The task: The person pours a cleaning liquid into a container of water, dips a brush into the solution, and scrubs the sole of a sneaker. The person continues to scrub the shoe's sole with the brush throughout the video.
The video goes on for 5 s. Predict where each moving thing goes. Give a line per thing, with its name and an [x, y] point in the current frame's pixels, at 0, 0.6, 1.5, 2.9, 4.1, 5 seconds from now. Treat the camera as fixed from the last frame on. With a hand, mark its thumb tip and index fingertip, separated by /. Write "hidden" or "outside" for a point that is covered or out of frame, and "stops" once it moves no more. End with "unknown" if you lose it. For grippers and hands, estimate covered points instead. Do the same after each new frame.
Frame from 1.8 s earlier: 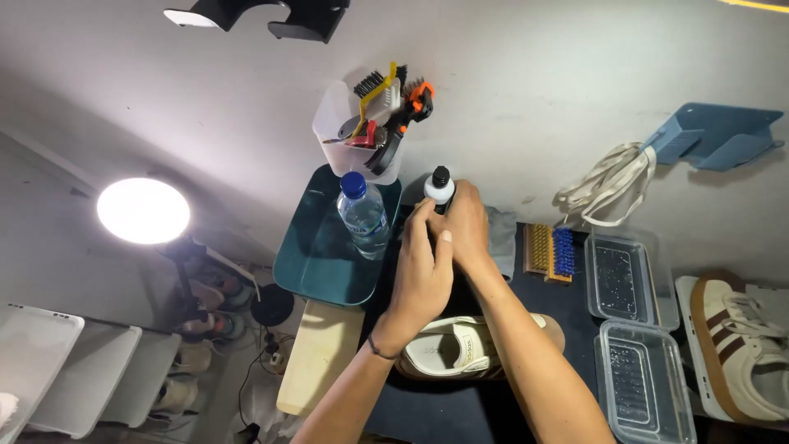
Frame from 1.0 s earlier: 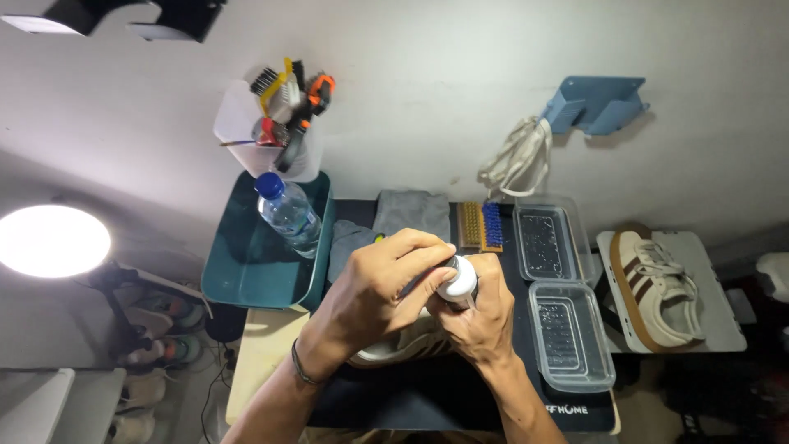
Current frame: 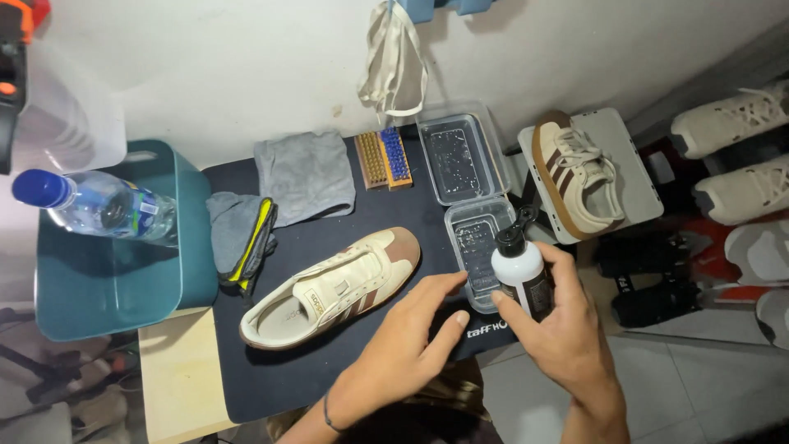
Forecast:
white cleaner bottle with black cap and label: [524, 277] [527, 289] [529, 280] [533, 275] [546, 265] [530, 285]
left hand: [463, 316]/[466, 276] [470, 284]/[462, 302] [469, 289]/[461, 305] stops
right hand: [499, 299]/[528, 251] [516, 310]/[531, 265] [525, 302]/[534, 256] [525, 296]/[537, 261] [527, 284]/[545, 237] [510, 304]/[527, 266]

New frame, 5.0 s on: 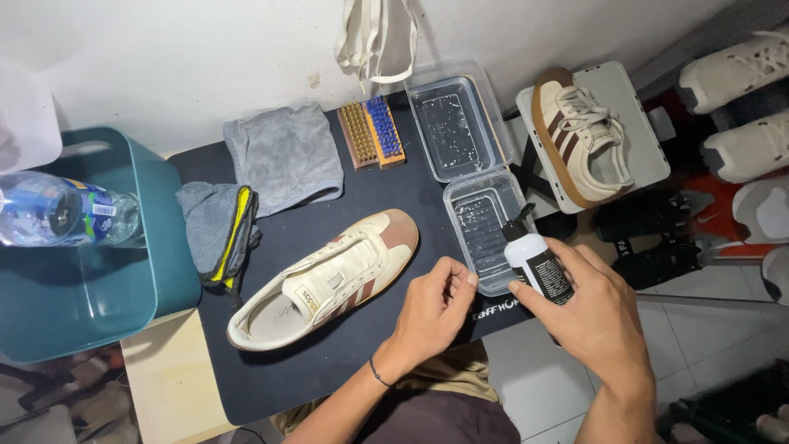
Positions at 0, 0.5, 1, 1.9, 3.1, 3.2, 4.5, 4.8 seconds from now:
white cleaner bottle with black cap and label: [538, 268] [535, 279] [492, 274] [198, 145] [169, 145] stops
left hand: [473, 278]/[463, 292] [472, 278]/[459, 285] [520, 271]/[504, 222] [207, 236]/[193, 203] [224, 230]/[227, 243] [224, 237]/[222, 220] [302, 268]/[318, 246] [310, 266]/[315, 242]
right hand: [517, 289]/[533, 246] [521, 292]/[539, 238] [499, 295]/[488, 238] [175, 175]/[162, 111] [272, 174]/[300, 194] [278, 173]/[296, 186] [382, 169]/[393, 113] [387, 163]/[409, 96]

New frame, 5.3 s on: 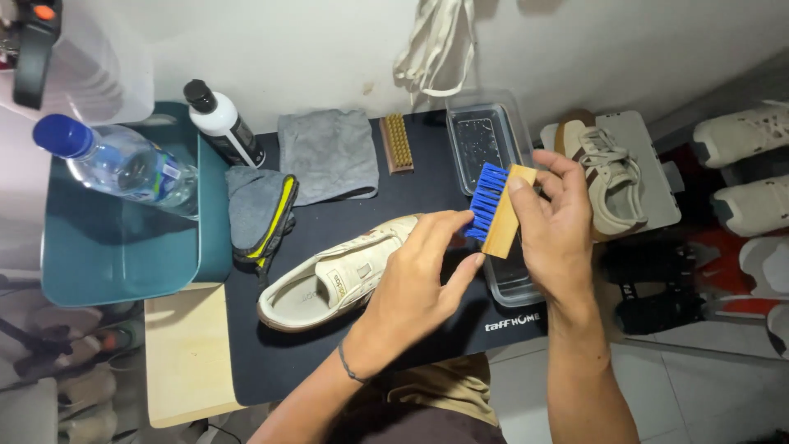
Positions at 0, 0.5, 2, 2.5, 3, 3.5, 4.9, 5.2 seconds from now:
wooden brush with blue bristles: [499, 208] [524, 242] [530, 237] [524, 237] [516, 245] [514, 248] [520, 237] [513, 248]
left hand: [478, 257]/[472, 216] [487, 280]/[483, 261] [495, 264]/[496, 276] stops
right hand: [518, 184]/[539, 157] [525, 251]/[537, 211] [520, 246]/[539, 222] [514, 247]/[532, 220] [506, 255]/[521, 227] [503, 260]/[518, 233] [510, 248]/[528, 222] [502, 259]/[518, 233]

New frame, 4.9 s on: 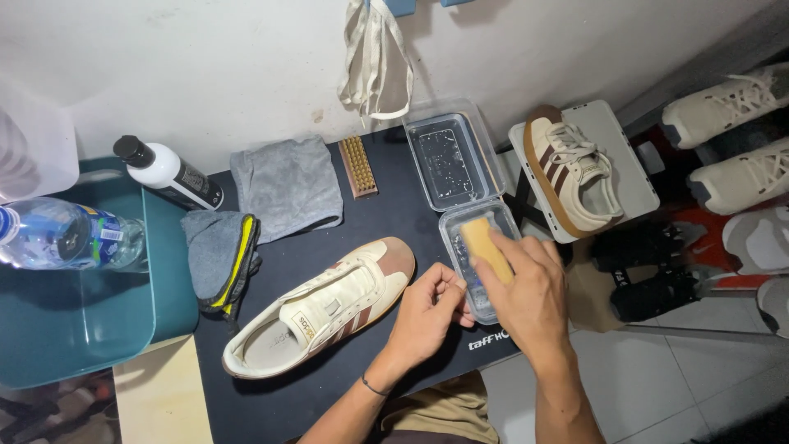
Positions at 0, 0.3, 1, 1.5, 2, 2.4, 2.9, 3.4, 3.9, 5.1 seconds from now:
right hand: [477, 262]/[493, 233] [471, 274]/[484, 246] [470, 272]/[485, 245] [468, 275]/[483, 248] [475, 274]/[492, 250] [469, 271]/[479, 243] [469, 271]/[485, 248] [475, 273]/[490, 248] [478, 267]/[495, 242] [495, 269]/[519, 231]

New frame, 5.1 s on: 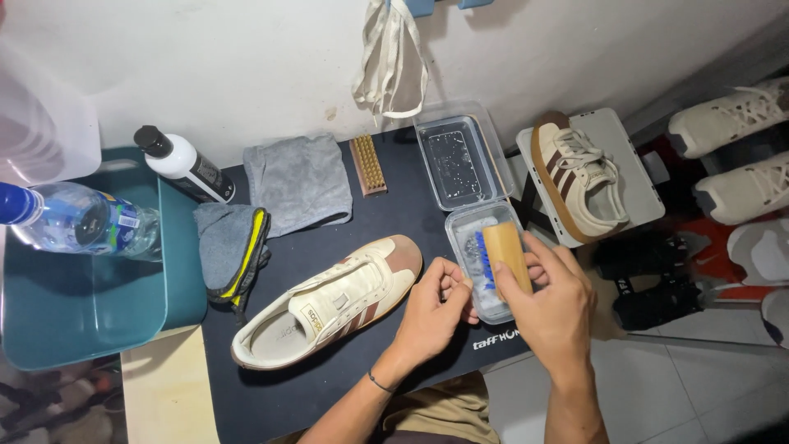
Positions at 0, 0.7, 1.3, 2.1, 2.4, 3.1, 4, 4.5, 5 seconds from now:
wooden brush with blue bristles: [503, 258] [518, 266] [535, 278] [531, 277] [525, 273] [489, 259] [482, 268] stops
cream sneaker with brown stripes, unlaced: [328, 305] [328, 305] [328, 305] [328, 305] [328, 305] [339, 298] [340, 297] [333, 302] [338, 292]
left hand: [467, 281]/[460, 287] [469, 279]/[460, 286] [468, 278]/[459, 287] [468, 279]/[461, 286] [469, 278]/[463, 288] [283, 333]/[280, 334] [306, 360]/[288, 366] [260, 301]/[289, 311] [314, 402]/[263, 305]
right hand: [502, 268]/[527, 232] [520, 286]/[553, 258] [534, 297]/[572, 269] [535, 293]/[562, 259] [532, 286]/[562, 243] [484, 265]/[491, 223] [378, 322]/[370, 256] [365, 323]/[350, 236] [370, 325]/[353, 227]

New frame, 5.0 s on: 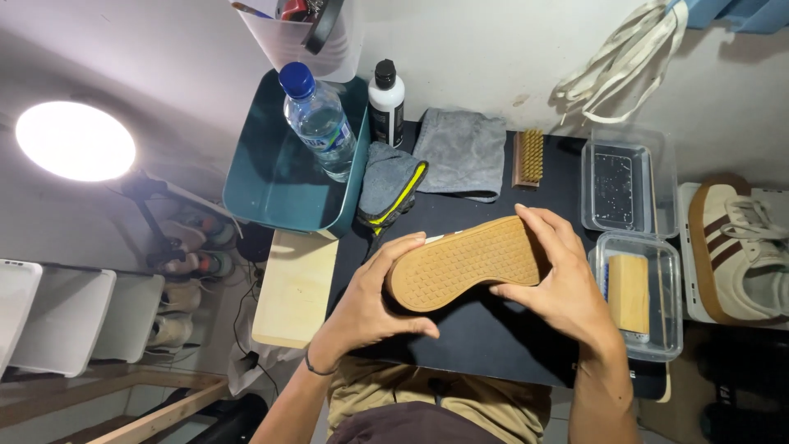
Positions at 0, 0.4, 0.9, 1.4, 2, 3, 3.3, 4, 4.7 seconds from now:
wooden brush with blue bristles: [627, 294] [627, 294] [635, 279] [694, 293] [658, 292] [492, 271] [486, 266] [476, 282] [480, 277]
cream sneaker with brown stripes, unlaced: [466, 261] [467, 271] [466, 268] [463, 269] [465, 269] [472, 271] [472, 271] [480, 269] [483, 275]
left hand: [440, 339]/[424, 241] [452, 319]/[431, 249] [454, 319]/[431, 250] [452, 318]/[429, 251] [453, 319]/[428, 251] [452, 330]/[424, 250] [445, 320]/[426, 253] [448, 320]/[430, 257] [452, 323]/[436, 262]
right hand: [495, 300]/[518, 207] [656, 294]/[663, 277] [621, 288]/[656, 267] [688, 308]/[739, 285] [646, 301]/[689, 285] [473, 306]/[496, 250] [474, 278]/[492, 244] [456, 302]/[475, 270] [466, 288]/[489, 255]

